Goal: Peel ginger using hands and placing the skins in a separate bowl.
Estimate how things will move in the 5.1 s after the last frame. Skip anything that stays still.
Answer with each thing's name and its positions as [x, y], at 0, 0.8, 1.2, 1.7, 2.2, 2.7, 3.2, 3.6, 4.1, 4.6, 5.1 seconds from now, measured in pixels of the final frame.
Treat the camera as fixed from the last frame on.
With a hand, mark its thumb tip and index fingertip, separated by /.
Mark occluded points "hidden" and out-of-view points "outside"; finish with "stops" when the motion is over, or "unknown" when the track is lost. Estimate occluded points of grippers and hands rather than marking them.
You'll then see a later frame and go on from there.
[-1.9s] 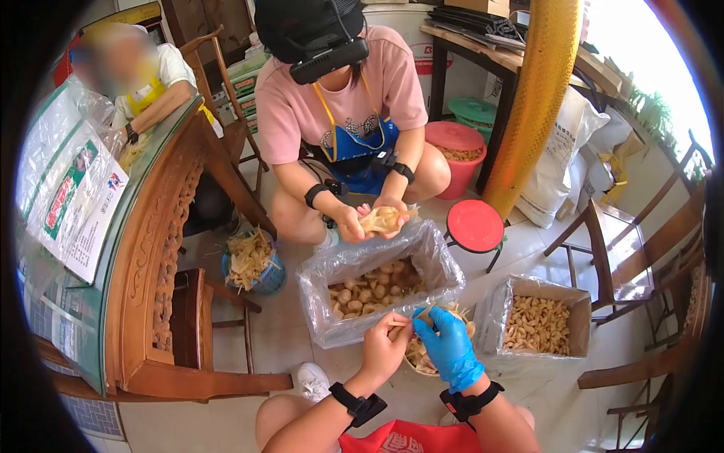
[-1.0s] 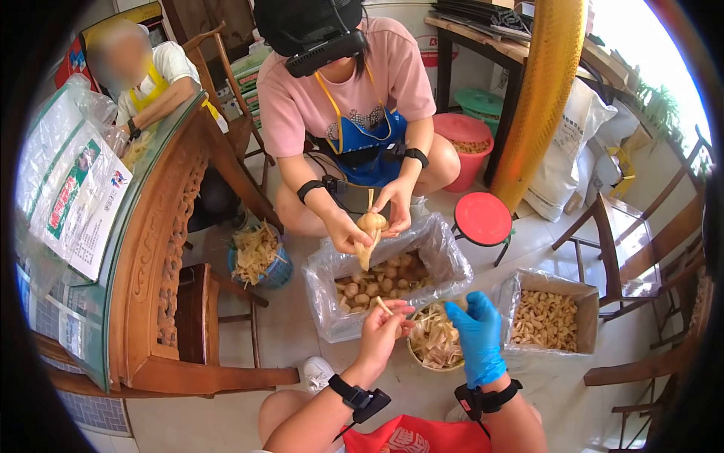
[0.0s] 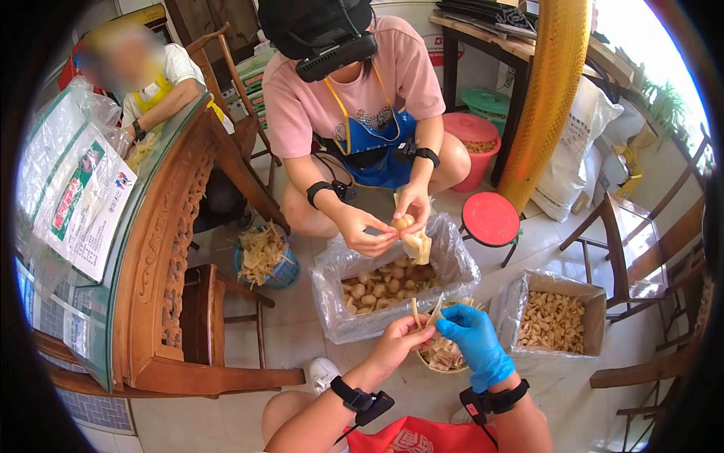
pale garlic bulb: [417, 325] [415, 328] [415, 328] [416, 326] [403, 319] [404, 319] [449, 333] [468, 339] [480, 337] [440, 320] [418, 320]
garlic clove with long papery tip: [436, 316] [428, 320] [435, 322] [440, 320] [459, 318] [486, 285] [581, 286] [586, 292] [562, 297] [456, 313] [430, 304]
left hand: [432, 328]/[434, 326] [434, 328]/[434, 319] [431, 328]/[434, 327] [428, 323]/[433, 325] [416, 315]/[421, 315] [423, 318]/[425, 317] [462, 330]/[465, 326] [480, 338]/[482, 334] [485, 337]/[485, 332] [464, 319]/[455, 311] [434, 313]/[432, 306]
right hand: [439, 324]/[438, 316] [438, 320]/[439, 309] [439, 326]/[434, 319] [445, 329]/[440, 319] [466, 316]/[456, 307] [493, 295]/[491, 281] [586, 288]/[585, 284] [594, 291]/[592, 294] [576, 290]/[574, 296] [472, 316]/[475, 318] [446, 314]/[450, 308]

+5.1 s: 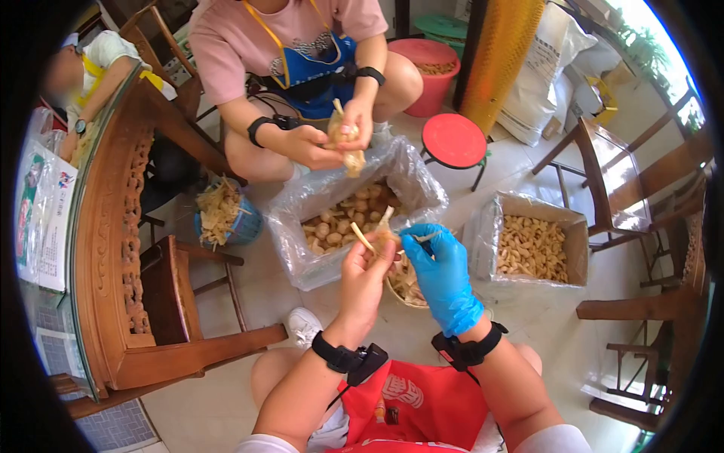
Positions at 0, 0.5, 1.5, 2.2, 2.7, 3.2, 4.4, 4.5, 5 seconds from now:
pale garlic bulb: [371, 253] [366, 254] [381, 260] [381, 258] [402, 274] [381, 258] [390, 267] [393, 266] [400, 267]
garlic clove with long papery tip: [382, 232] [379, 237] [397, 248] hidden hidden hidden hidden hidden hidden
left hand: [388, 242]/[386, 234] [379, 243]/[384, 240] [402, 253]/[398, 247] [394, 243]/[400, 247] [392, 237]/[421, 253] [388, 253]/[385, 246] [410, 267]/[406, 256] [409, 264]/[409, 256] [412, 274]/[416, 252]
right hand: [403, 241]/[407, 234] [392, 252]/[395, 252] [433, 249]/[438, 229] [455, 228]/[450, 233] [439, 241]/[438, 241] [450, 231]/[450, 232] [414, 260]/[412, 256] [419, 258]/[416, 254] [530, 221]/[542, 207]

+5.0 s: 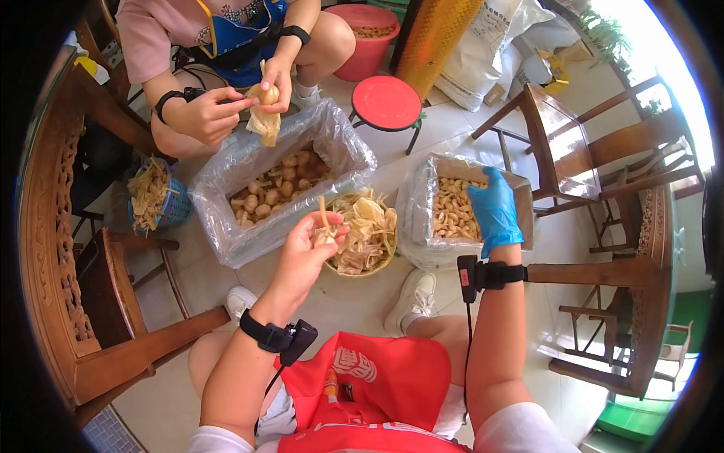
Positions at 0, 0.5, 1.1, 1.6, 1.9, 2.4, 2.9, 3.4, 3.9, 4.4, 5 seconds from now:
pale garlic bulb: [326, 237] [331, 231] [314, 215] [313, 217] [320, 219] [315, 222] [311, 218] [308, 217] [305, 214] [291, 207] [315, 226]
thin garlic stalk: hidden [352, 205] [355, 189] [379, 181] hidden hidden hidden hidden hidden hidden hidden
left hand: [339, 244]/[342, 220] [347, 237]/[336, 199] [318, 216]/[314, 206] [312, 216]/[312, 212] [320, 222]/[316, 211] [321, 227]/[317, 218] [314, 224]/[310, 213] [311, 219]/[308, 210] [306, 213]/[303, 203] [288, 208]/[290, 201] [326, 227]/[323, 217]
right hand: [471, 185]/[484, 170] [342, 223]/[345, 221] [334, 197]/[331, 202] [363, 195]/[368, 200] [360, 221]/[372, 212] [324, 221]/[322, 218] [322, 223]/[323, 216] [320, 215]/[319, 212] [331, 212]/[325, 196] [374, 180]/[371, 166] [329, 220]/[329, 217]

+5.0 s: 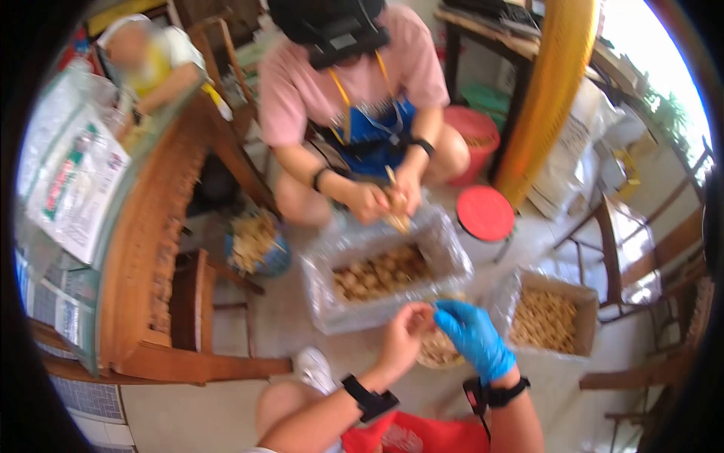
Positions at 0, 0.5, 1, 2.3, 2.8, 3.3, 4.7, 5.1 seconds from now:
pale garlic bulb: [422, 317] [412, 319] [423, 319] [424, 313] [423, 310] [426, 315] [418, 313] [408, 310]
left hand: [431, 320]/[430, 311] [422, 328]/[420, 318] [426, 326]/[423, 316] [423, 321]/[420, 314] [419, 318]/[416, 307] [422, 321]/[423, 311] [421, 317]/[420, 311] [418, 314]/[416, 306]
right hand: [442, 315]/[439, 313] [428, 313]/[429, 321] [434, 310]/[432, 319] [443, 307]/[436, 300] [429, 317]/[427, 316] [430, 314]/[428, 313] [430, 322]/[429, 319] [429, 314]/[424, 312]

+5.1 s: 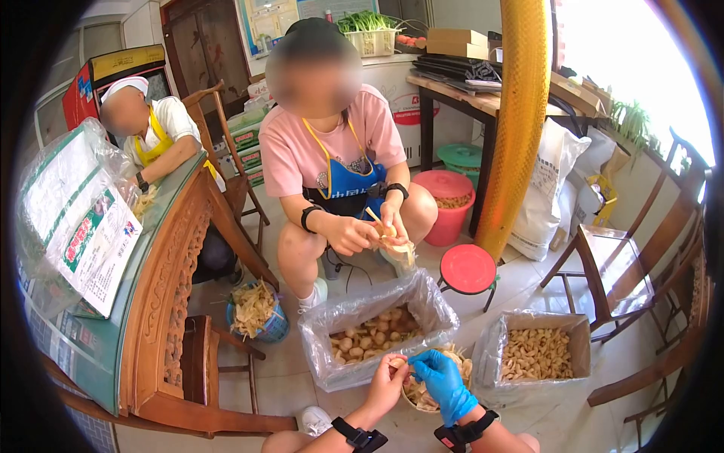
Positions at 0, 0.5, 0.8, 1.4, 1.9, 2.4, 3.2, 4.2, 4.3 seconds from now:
pale garlic bulb: [398, 362] [399, 366] [402, 368] [407, 374] [412, 379] [410, 370] [402, 368] [422, 368] [428, 370]
left hand: [407, 365]/[405, 358] [410, 369]/[408, 362] [413, 372]/[412, 365] [414, 378]/[414, 371] [409, 382]/[418, 374] [405, 385]/[418, 374] [410, 371]/[407, 366] [420, 373]/[422, 367] [427, 374]/[428, 367]
right hand: [417, 364]/[413, 363] [416, 367]/[411, 365] [420, 363]/[416, 361] [419, 365]/[413, 364] [420, 369]/[412, 367] [418, 364]/[412, 366] [433, 353]/[426, 351] [434, 372]/[433, 370] [442, 373]/[442, 372]

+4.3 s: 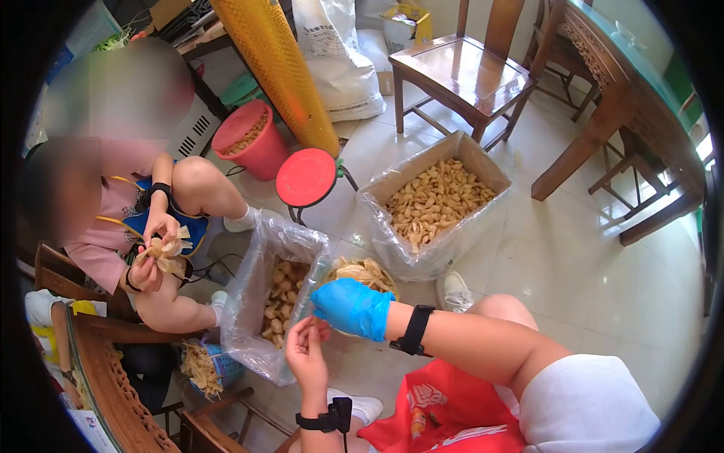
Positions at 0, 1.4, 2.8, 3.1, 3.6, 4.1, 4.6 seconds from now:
left hand: [315, 328]/[313, 319] [327, 375]/[315, 362] [323, 393]/[310, 379] [347, 399]/[336, 383] [342, 378]/[331, 364] [323, 368]/[303, 347] [350, 369]/[337, 347]
right hand: [327, 317]/[329, 313] [353, 309]/[347, 287] [360, 338]/[349, 311] [344, 354]/[325, 311] [292, 362]/[278, 315] [302, 345]/[284, 298] [324, 352]/[315, 322]

